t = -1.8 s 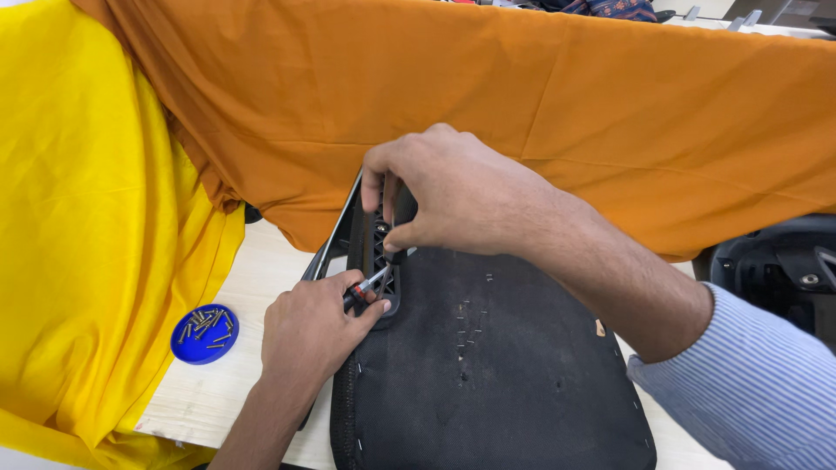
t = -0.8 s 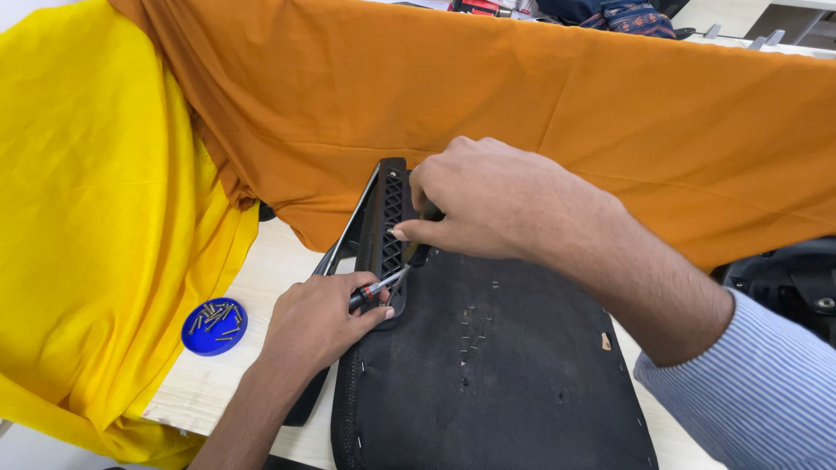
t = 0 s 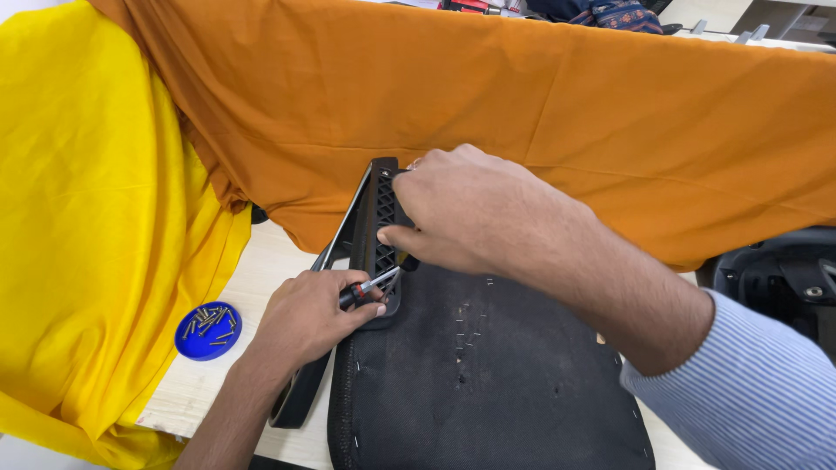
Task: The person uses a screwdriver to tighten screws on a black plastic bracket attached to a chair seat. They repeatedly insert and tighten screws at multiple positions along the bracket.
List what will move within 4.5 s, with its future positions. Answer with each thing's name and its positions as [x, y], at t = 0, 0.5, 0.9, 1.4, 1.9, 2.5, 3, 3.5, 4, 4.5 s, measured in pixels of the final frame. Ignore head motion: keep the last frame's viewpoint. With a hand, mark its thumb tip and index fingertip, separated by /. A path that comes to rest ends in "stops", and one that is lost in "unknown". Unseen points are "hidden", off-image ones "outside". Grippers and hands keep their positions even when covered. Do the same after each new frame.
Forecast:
large black-handled screwdriver: [409, 257] [395, 256] [412, 265] [415, 242] [398, 234] [406, 253] [402, 254] [409, 259] [434, 260] [443, 247]
left hand: [381, 311]/[371, 307] [384, 313]/[370, 305] [386, 308]/[370, 302] [382, 304]/[370, 295] [385, 304]/[367, 301] [388, 318]/[371, 309] [393, 315]/[375, 308] [398, 308]/[376, 305] [394, 317]/[376, 306] [393, 316]/[374, 310]
right hand: [397, 234]/[438, 232] [405, 244]/[387, 221] [403, 262]/[426, 238] [421, 254]/[405, 248] [367, 205]/[384, 178] [396, 239]/[405, 226] [395, 225]/[395, 208] [424, 258]/[401, 249] [447, 238]/[456, 246] [450, 247]/[438, 224]

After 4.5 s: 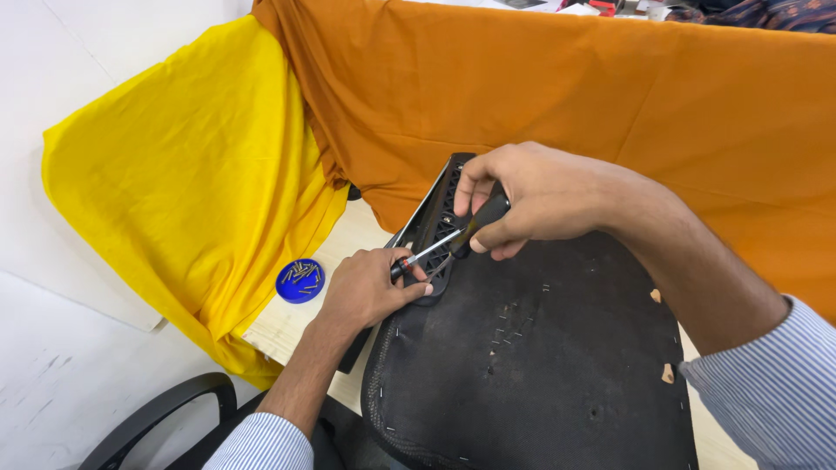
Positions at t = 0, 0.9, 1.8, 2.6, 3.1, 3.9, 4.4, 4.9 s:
large black-handled screwdriver: [468, 234] [452, 236] [465, 240] [459, 235] [453, 230] [474, 237] [533, 313] [535, 288]
small red and black screwdriver: [408, 262] [411, 265] [397, 253] [354, 265] [342, 268] stops
left hand: [428, 294]/[414, 286] [432, 293]/[411, 284] [395, 262]/[384, 233] [357, 277]/[344, 260] [435, 291]/[444, 272] [438, 284]/[423, 261] [438, 281]/[432, 263] [448, 303]/[411, 248]
right hand: [472, 234]/[467, 212] [464, 253]/[450, 240] [462, 249]/[452, 225] [456, 224]/[466, 226] [467, 228]/[451, 215] [493, 242]/[483, 221] [534, 326]/[544, 348] [546, 309]/[552, 303]

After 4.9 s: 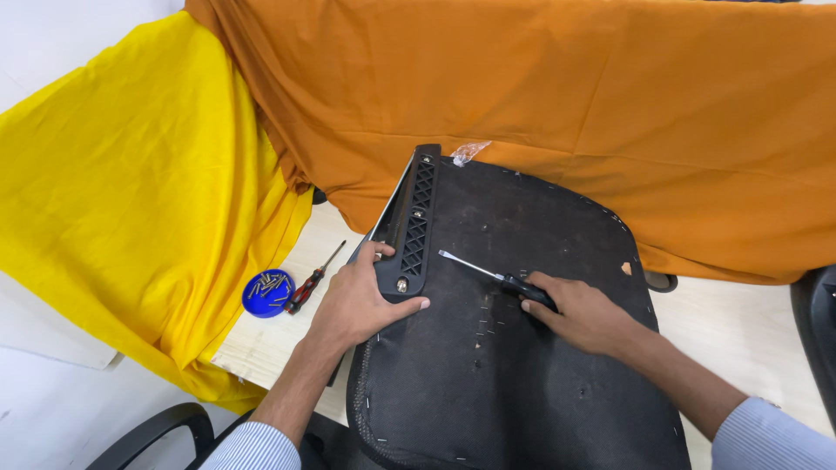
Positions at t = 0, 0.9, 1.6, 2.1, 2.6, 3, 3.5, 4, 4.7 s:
large black-handled screwdriver: [509, 282] [479, 308] [499, 281] [476, 284] [483, 304] [476, 277] [440, 228] [404, 225] [402, 223]
left hand: [423, 306]/[381, 252] [423, 302]/[382, 253] [424, 306]/[383, 256] [422, 306]/[382, 257] [404, 294]/[394, 278] [406, 291]/[397, 279] [406, 287]/[399, 279] [383, 214]/[410, 174] [396, 139]/[418, 203]
right hand: [521, 303]/[527, 295] [482, 334]/[500, 340] [484, 273]/[491, 299] [474, 295]/[479, 329] [490, 312]/[499, 319] [490, 291]/[497, 276] [431, 214]/[450, 179] [381, 223]/[406, 198] [414, 287]/[403, 271]

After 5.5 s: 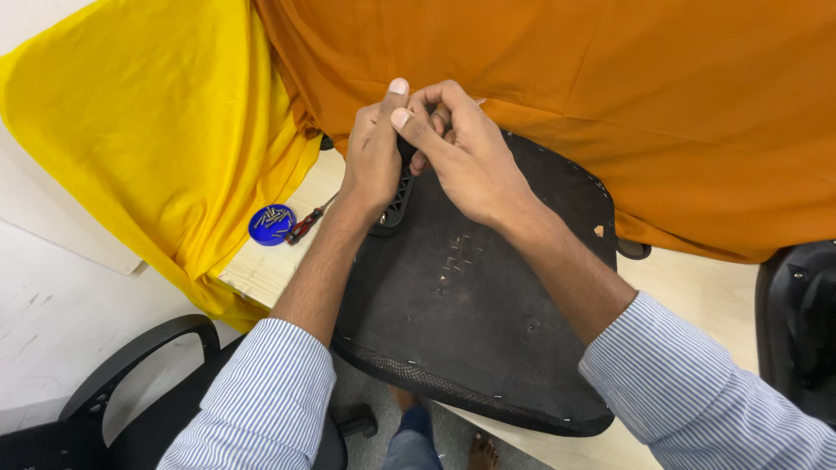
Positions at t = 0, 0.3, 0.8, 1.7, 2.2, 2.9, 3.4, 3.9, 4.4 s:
large black-handled screwdriver: [405, 154] [404, 159] [396, 159] [368, 164] [390, 173] [368, 131] [378, 130] [392, 139] [402, 153]
left hand: [396, 83]/[420, 143] [398, 96]/[428, 145] [377, 202]/[388, 217] [388, 228]/[375, 223] [393, 235]/[380, 229] [354, 78]/[392, 94] [382, 65]/[392, 103] [398, 78]/[406, 118] [416, 99]/[422, 134]
right hand: [400, 115]/[408, 118] [408, 121]/[431, 143] [393, 130]/[427, 141] [366, 160]/[366, 153] [388, 148]/[403, 149] [364, 158]/[376, 139] [380, 158]/[386, 144] [398, 168]/[395, 158] [406, 181]/[402, 175]

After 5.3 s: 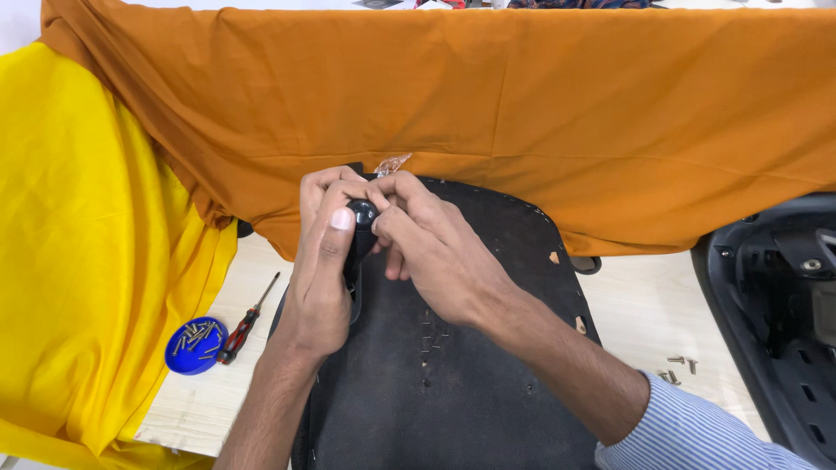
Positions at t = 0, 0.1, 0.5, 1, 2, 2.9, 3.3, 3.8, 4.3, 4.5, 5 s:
large black-handled screwdriver: [358, 242] [356, 243] [367, 265] [360, 274] [357, 274] [352, 276] [351, 276] [356, 275] [353, 279] [351, 302] [351, 276]
left hand: [335, 214]/[383, 213] [339, 223]/[380, 206] [363, 311]/[353, 265] [352, 335]/[352, 328] [348, 332]/[360, 318] [349, 331]/[362, 310] [354, 330]/[365, 314] [353, 333]/[366, 318] [344, 339]/[350, 329] [345, 338]/[352, 326] [352, 332]/[360, 312]
right hand: [376, 203]/[366, 212] [369, 188]/[359, 203] [359, 238]/[395, 234] [347, 260]/[373, 243] [347, 265]/[367, 255] [342, 260]/[356, 256] [342, 261]/[353, 255] [350, 264]/[375, 251] [368, 275]/[329, 270] [346, 283]/[366, 254] [342, 259]/[341, 230]

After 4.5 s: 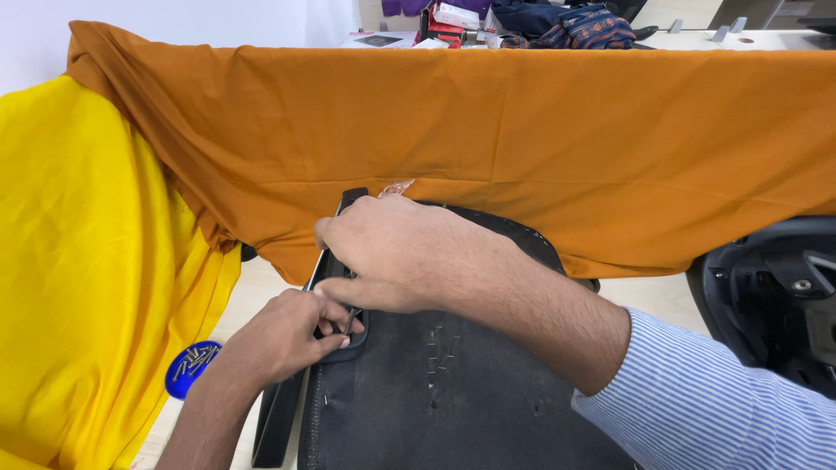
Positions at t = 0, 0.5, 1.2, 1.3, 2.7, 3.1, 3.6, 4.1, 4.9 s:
large black-handled screwdriver: [354, 303] [355, 277] [362, 266] [363, 274] [359, 289] [360, 271] [356, 268] [343, 250] [350, 263]
left hand: [344, 342]/[351, 331] [351, 336]/[359, 316] [352, 334]/[345, 319] [351, 334]/[344, 317] [348, 323]/[346, 304] [356, 331]/[342, 304] [351, 324]/[345, 306] [351, 320]/[346, 304] [353, 325]/[342, 322]
right hand: [349, 284]/[368, 257] [346, 260]/[345, 234] [370, 267]/[361, 244] [358, 262]/[374, 225] [356, 268]/[369, 270] [367, 274]/[361, 277] [356, 255]/[351, 246] [311, 241]/[325, 198] [355, 267]/[342, 261]

